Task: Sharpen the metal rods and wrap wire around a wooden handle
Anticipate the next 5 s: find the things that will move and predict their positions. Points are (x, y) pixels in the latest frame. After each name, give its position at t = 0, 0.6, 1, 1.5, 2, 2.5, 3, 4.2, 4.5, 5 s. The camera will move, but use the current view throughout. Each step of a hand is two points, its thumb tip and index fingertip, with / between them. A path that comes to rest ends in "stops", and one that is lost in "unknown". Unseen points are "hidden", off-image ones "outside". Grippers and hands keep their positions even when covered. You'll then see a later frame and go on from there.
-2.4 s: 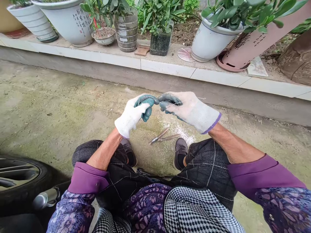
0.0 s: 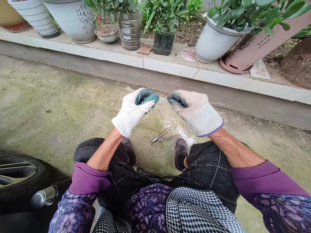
thin metal wire: (163, 97) (160, 101) (162, 101) (163, 100) (163, 103) (163, 100) (166, 99) (165, 95) (164, 95) (162, 104)
left hand: (155, 101)/(155, 101) (154, 104)/(155, 103) (157, 106)/(156, 103) (160, 104)/(159, 101) (158, 102)/(156, 101) (156, 104)/(157, 101) (161, 108)/(162, 102) (159, 104)/(162, 100) (159, 103)/(160, 102) (152, 109)/(156, 108)
right hand: (174, 106)/(168, 104) (170, 107)/(164, 107) (168, 111)/(162, 109) (170, 107)/(162, 106) (171, 110)/(167, 109) (170, 106)/(168, 105) (167, 106)/(167, 106) (167, 105)/(171, 103) (167, 107)/(169, 105) (163, 96)/(166, 106)

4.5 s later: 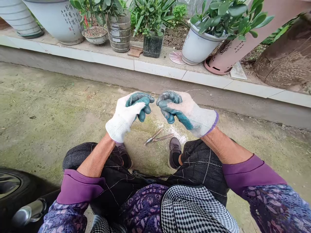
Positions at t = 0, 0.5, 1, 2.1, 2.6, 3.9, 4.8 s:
thin metal wire: (155, 95) (153, 104) (156, 108) (127, 90) (116, 113) (157, 101) (171, 105)
left hand: (150, 103)/(151, 102) (144, 109)/(148, 108) (148, 112)/(152, 112) (151, 107)/(152, 105) (150, 107)/(152, 106) (156, 115)/(163, 116) (154, 124)/(157, 124)
right hand: (157, 106)/(159, 105) (153, 96)/(157, 105) (151, 105)/(160, 116) (169, 96)/(162, 106) (161, 105)/(163, 113) (164, 92)/(163, 96) (193, 82)/(196, 84)

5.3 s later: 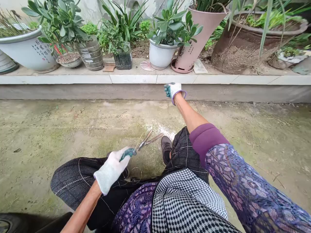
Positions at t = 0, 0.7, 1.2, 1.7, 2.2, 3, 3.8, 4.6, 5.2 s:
thin metal wire: (141, 139) (134, 109) (125, 131) (123, 158) (118, 166) (118, 173) (137, 165) (139, 181) (140, 195)
left hand: (129, 154)/(135, 153) (135, 112)/(137, 109) (123, 116)/(125, 115) (128, 121)/(129, 123) (128, 122)/(129, 124) (127, 125)/(128, 121) (131, 129)/(130, 130) (128, 124)/(130, 124) (132, 127)/(135, 126)

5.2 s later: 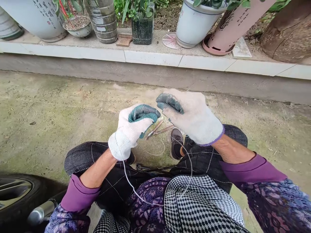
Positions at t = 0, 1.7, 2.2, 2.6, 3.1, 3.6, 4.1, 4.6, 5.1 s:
thin metal wire: (163, 204) hidden hidden (123, 168) (124, 154) (126, 136) (128, 110) (148, 158) (161, 141)
wooden handle: (164, 130) (164, 130) (164, 130) (164, 130) (166, 130) (158, 111) (146, 97) (152, 81) (141, 78)
slim metal rod tool: (155, 129) (155, 129) (157, 126) (139, 112) (141, 120) stops
left hand: (154, 119)/(157, 117) (130, 92)/(132, 92) (152, 135)/(149, 133) (131, 118)/(130, 117) (159, 137)/(161, 135) (153, 117)/(154, 114) (138, 93)/(139, 87) (103, 83)/(101, 81) (149, 77)/(149, 78)

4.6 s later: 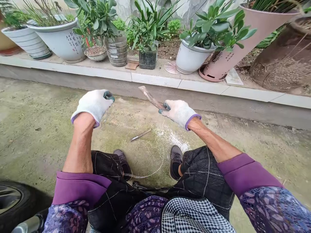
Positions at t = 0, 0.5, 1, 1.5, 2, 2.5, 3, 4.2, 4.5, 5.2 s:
thin metal wire: (146, 175) (159, 158) (160, 154) (160, 140) (156, 126) (156, 118) (156, 108) (157, 115) (157, 118) (157, 126)
wooden handle: (155, 101) (145, 99) (143, 114) (141, 112) (142, 113) (144, 113) (141, 110) (151, 111) (154, 113) (153, 120)
left hand: (112, 100)/(110, 99) (151, 99)/(152, 99) (156, 115)/(155, 115) (155, 113)/(150, 114) (153, 118)/(149, 116) (155, 118)/(152, 115) (153, 111)/(150, 108) (155, 114)/(154, 116) (160, 120)/(156, 119) (160, 124)/(155, 124)
right hand: (160, 112)/(165, 111) (152, 114)/(149, 108) (158, 102)/(158, 103) (155, 111)/(151, 107) (153, 114)/(153, 111) (156, 108)/(158, 109) (163, 109)/(163, 110) (156, 116)/(158, 119) (157, 118)/(159, 120) (157, 119)/(155, 120)

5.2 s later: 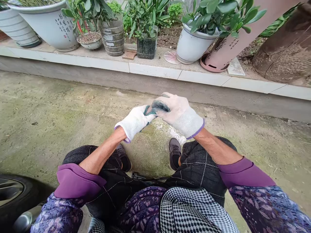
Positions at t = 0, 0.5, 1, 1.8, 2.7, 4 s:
thin metal wire: (155, 117) (155, 124) (157, 128) (158, 107) (156, 99) (154, 105)
wooden handle: (152, 111) (158, 120) (157, 122) (150, 102) (145, 100) (149, 107)
left hand: (158, 116)/(153, 115) (164, 115)/(164, 134) (166, 120)/(167, 133) (159, 105)/(153, 101) (152, 100)/(148, 100) (155, 100)/(151, 107)
right hand: (156, 110)/(153, 111) (158, 112)/(151, 104) (153, 114)/(150, 113) (154, 106)/(158, 108) (160, 103)/(163, 106) (162, 108)/(155, 103)

